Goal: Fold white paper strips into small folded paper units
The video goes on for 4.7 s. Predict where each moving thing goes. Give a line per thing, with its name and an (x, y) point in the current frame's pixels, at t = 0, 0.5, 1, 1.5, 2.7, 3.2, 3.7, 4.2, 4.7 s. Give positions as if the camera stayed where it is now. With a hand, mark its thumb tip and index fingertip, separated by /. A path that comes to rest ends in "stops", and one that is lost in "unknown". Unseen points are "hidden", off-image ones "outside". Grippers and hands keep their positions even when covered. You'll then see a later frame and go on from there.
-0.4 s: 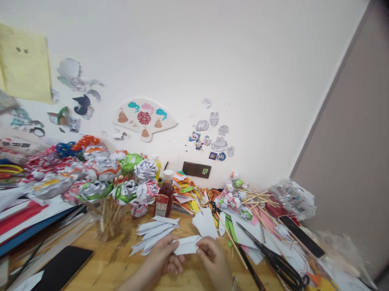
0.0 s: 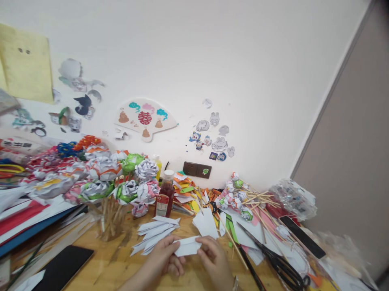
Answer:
left hand: (184, 240)/(183, 244) (183, 240)/(182, 246) (187, 246)/(183, 243) (187, 248)/(183, 248) (186, 244)/(180, 251) (186, 244)/(181, 251) (185, 242)/(179, 249) (187, 245)/(181, 250) (187, 248)/(184, 234)
right hand: (199, 250)/(196, 242) (196, 255)/(195, 244) (202, 248)/(200, 243) (203, 246)/(200, 243) (202, 243)/(202, 252) (200, 250)/(194, 248) (203, 246)/(202, 242) (203, 245)/(202, 248) (201, 246)/(203, 250)

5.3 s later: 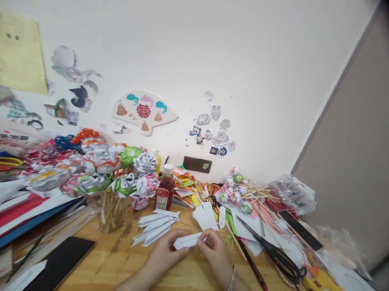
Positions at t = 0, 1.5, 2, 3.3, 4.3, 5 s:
left hand: (190, 249)/(190, 237) (193, 251)/(190, 251) (194, 251)/(190, 255) (191, 247)/(187, 251) (191, 247)/(187, 250) (189, 248)/(188, 246)
right hand: (198, 241)/(201, 242) (191, 249)/(196, 236) (192, 250)/(197, 237) (199, 238)/(199, 234) (199, 241)/(198, 232) (200, 240)/(201, 229)

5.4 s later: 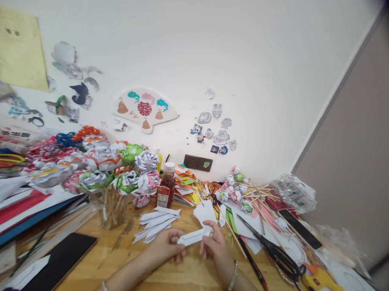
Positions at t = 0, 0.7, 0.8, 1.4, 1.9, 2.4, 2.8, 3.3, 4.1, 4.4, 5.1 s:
folded white paper unit: (194, 237) (193, 240) (192, 241) (192, 244) (192, 242) (193, 243) (192, 246) (191, 243) (194, 241) stops
left hand: (187, 248)/(189, 243) (189, 239)/(188, 248) (189, 237)/(187, 247) (191, 240)/(189, 250) (191, 246)/(193, 242) (188, 249)/(191, 251) (192, 247)/(194, 241) (188, 242)/(190, 241) (193, 239)/(187, 253) (191, 240)/(187, 249) (190, 239)/(190, 237)
right hand: (203, 235)/(204, 225) (199, 237)/(199, 231) (198, 239)/(198, 234) (198, 240)/(196, 242) (199, 236)/(198, 239) (199, 238)/(196, 240) (198, 240)/(195, 244) (197, 241)/(196, 240) (200, 238)/(200, 231) stops

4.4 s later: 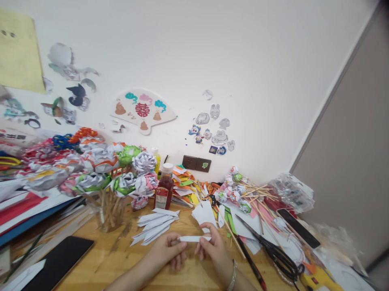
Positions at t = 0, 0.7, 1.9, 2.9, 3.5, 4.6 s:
folded white paper unit: (193, 239) (193, 241) (193, 243) (193, 248) (195, 249) (195, 241)
left hand: (190, 241)/(186, 251) (188, 241)/(188, 238) (188, 243)/(188, 243) (193, 251)/(188, 260) (194, 251)/(189, 266) (189, 241)/(183, 262)
right hand: (200, 236)/(201, 229) (201, 238)/(199, 230) (201, 237)/(200, 228) (201, 236)/(197, 232) (198, 240)/(200, 255) (206, 231)/(205, 245)

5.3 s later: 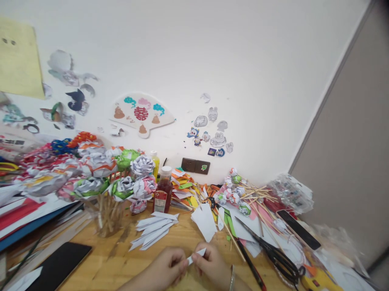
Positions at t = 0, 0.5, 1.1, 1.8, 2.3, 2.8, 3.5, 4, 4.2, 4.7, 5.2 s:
folded white paper unit: (193, 257) (179, 233) (161, 232) stops
white paper strip: (203, 221) (203, 221) (194, 224) (185, 251) (191, 260) stops
left hand: (193, 257)/(184, 277) (180, 234)/(178, 246) (185, 245)/(189, 234) (194, 260)/(195, 261) (197, 263)/(199, 286) (198, 262)/(199, 281) (198, 258)/(196, 275) (196, 258)/(196, 274) (196, 257)/(197, 272) (195, 259)/(197, 268) (195, 257)/(198, 278)
right hand: (192, 254)/(196, 262) (202, 239)/(198, 247) (207, 243)/(197, 229) (196, 251)/(195, 237) (194, 248)/(190, 257) (193, 248)/(190, 256) (199, 243)/(194, 250) (200, 241)/(194, 250) (199, 242)/(194, 251) (201, 239)/(197, 248) (192, 257)/(191, 256)

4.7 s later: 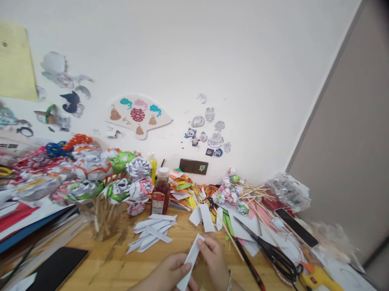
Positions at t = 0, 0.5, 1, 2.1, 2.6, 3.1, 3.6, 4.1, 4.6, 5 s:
white paper strip: (190, 263) (190, 265) (191, 264) (194, 257) (185, 236) (177, 240) (178, 242) (179, 245) (180, 241) (182, 241)
left hand: (193, 260)/(195, 269) (193, 259)/(196, 280) (194, 262)/(197, 276) (194, 256)/(193, 266) (175, 230)/(177, 229) (186, 241)/(186, 251) (185, 239)/(183, 253) (184, 239)/(184, 256) (182, 240)/(182, 253) (184, 240)/(185, 255)
right hand: (199, 240)/(195, 249) (190, 259)/(189, 257) (192, 248)/(190, 257) (206, 232)/(199, 240) (199, 236)/(197, 234) (191, 253)/(186, 241) (190, 259)/(186, 245) (189, 261)/(182, 260) (190, 261)/(183, 260) (188, 256)/(187, 257)

